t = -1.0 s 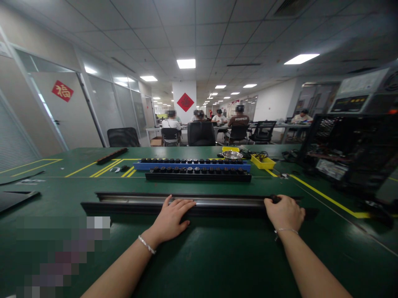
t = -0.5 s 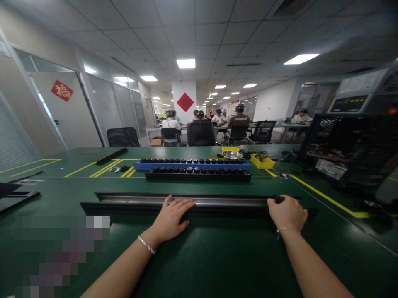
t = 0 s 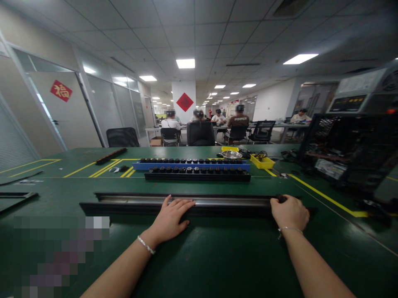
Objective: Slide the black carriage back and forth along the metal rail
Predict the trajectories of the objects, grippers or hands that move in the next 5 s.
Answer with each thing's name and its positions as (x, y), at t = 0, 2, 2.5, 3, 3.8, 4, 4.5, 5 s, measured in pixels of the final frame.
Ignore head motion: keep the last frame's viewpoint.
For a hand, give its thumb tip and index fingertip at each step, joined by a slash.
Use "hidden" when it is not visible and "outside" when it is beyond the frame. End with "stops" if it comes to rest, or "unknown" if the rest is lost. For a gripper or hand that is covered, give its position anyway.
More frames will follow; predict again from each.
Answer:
long black metal rail: (199, 205) (199, 205) (199, 205) (199, 205) (199, 205) (199, 205) (199, 205) (189, 202)
black carriage: (282, 200) (297, 201) (301, 201) (306, 201) (326, 204) (339, 214) hidden hidden
left hand: (186, 222)/(196, 203) (185, 222)/(196, 203) (185, 222)/(196, 203) (186, 222)/(196, 203) (186, 219)/(196, 203) (185, 217)/(195, 203) (186, 209)/(196, 201) (190, 208)/(196, 198)
right hand: (275, 198)/(282, 198) (291, 199)/(294, 197) (295, 197)/(300, 198) (301, 197)/(306, 199) (316, 201)/(324, 201) (327, 209)/(337, 210) (250, 170)/(251, 161) (206, 179)/(205, 168)

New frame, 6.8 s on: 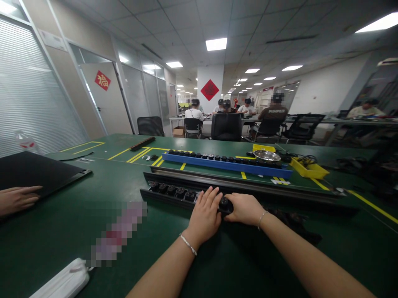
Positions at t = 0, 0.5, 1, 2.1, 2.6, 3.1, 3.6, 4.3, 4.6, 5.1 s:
black carriage: hidden hidden (292, 218) (296, 218) (297, 217) (299, 217) (303, 218) (312, 220) (340, 224) (390, 245)
left hand: (218, 212)/(224, 196) (221, 213)/(224, 197) (223, 214)/(227, 197) (223, 213)/(229, 199) (289, 235)/(298, 222) (280, 228)/(283, 224) (277, 227)/(282, 223) (278, 233)/(286, 224) stops
right hand: (226, 217)/(226, 202) (233, 213)/(232, 194) (283, 214)/(287, 209) (290, 216)/(292, 207) (292, 217)/(293, 207) (293, 217)/(293, 208) (297, 217)/(296, 210) (304, 220)/(303, 212) (330, 224)/(331, 217) (381, 245)/(383, 236)

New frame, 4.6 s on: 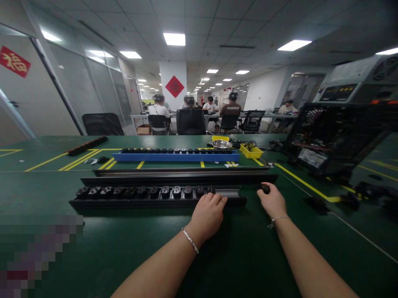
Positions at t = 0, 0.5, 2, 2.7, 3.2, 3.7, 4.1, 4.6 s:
black carriage: (266, 189) (293, 195) hidden hidden hidden hidden hidden hidden
black carriage: (211, 190) (211, 190) (214, 192) (218, 191) (220, 191) (223, 191) (226, 191) (231, 191)
left hand: (222, 210)/(228, 199) (220, 210)/(228, 200) (207, 213)/(213, 201) stops
right hand: (259, 190)/(261, 185) (288, 197)/(290, 190) (209, 191)/(211, 188) (215, 190)/(216, 187) (217, 190)/(218, 188) (221, 190)/(222, 188) (222, 191)/(226, 193) (228, 191)/(232, 192)

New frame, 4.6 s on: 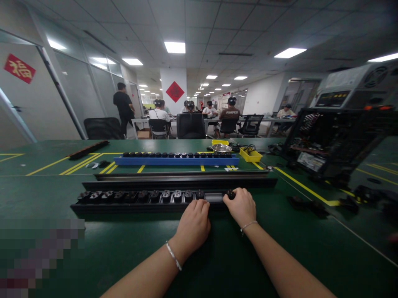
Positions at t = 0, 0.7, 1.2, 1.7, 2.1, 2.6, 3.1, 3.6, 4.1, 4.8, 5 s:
black carriage: (231, 195) (239, 194) (244, 194) (250, 194) (256, 193) (273, 197) (285, 199) (285, 198) (283, 199) (281, 201) (281, 201)
left hand: (206, 217)/(212, 207) (206, 217)/(212, 205) (206, 217)/(212, 205) (206, 217)/(212, 205) (206, 218)/(212, 206) (205, 218)/(211, 205) (206, 218)/(211, 205) (206, 218)/(211, 204) (205, 217)/(211, 204) (199, 217)/(201, 203) (199, 218)/(201, 203)
right hand: (228, 195)/(232, 196) (235, 194)/(239, 195) (239, 193)/(244, 194) (244, 192)/(250, 193) (249, 191)/(256, 193) (264, 194)/(275, 196) (277, 197)/(287, 196) (279, 197)/(286, 195) (276, 193)/(282, 188) (199, 198)/(202, 190) (199, 197)/(202, 191)

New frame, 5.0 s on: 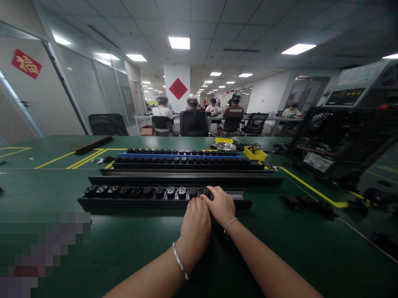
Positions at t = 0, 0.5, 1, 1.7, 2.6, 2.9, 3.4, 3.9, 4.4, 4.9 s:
black carriage: (208, 194) (211, 193) (213, 193) (219, 193) (222, 193) (224, 193) (227, 193) (231, 193) (236, 193) (240, 192)
right hand: (204, 195)/(206, 189) (207, 194)/(209, 190) (210, 194)/(211, 191) (216, 194)/(217, 192) (220, 194)/(222, 192) (221, 194)/(222, 192) (225, 194)/(226, 192) (228, 194)/(229, 192) (234, 193)/(234, 191) (236, 193)/(237, 191)

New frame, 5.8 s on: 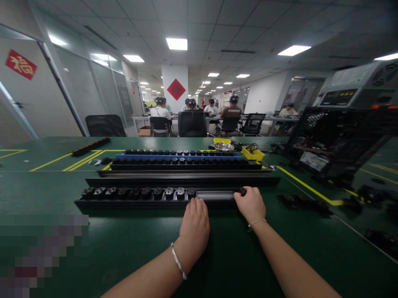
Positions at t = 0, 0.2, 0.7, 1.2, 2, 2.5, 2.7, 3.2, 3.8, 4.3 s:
black carriage: (243, 192) (244, 192) (248, 191) (264, 193) (286, 195) (280, 196) stops
left hand: (205, 219)/(205, 203) (205, 219)/(205, 203) (205, 218)/(205, 202) (205, 219)/(204, 202) (204, 219)/(205, 202) (194, 221)/(195, 201) (192, 222)/(191, 202) (195, 222)/(193, 203) stops
right hand: (240, 192)/(242, 190) (240, 192)/(243, 190) (243, 192)/(247, 189) (257, 192)/(263, 192) (281, 195)/(288, 192) (237, 186)/(235, 181) (201, 192)/(201, 187) (189, 195)/(192, 189) (192, 194)/(194, 190) (195, 194)/(197, 189)

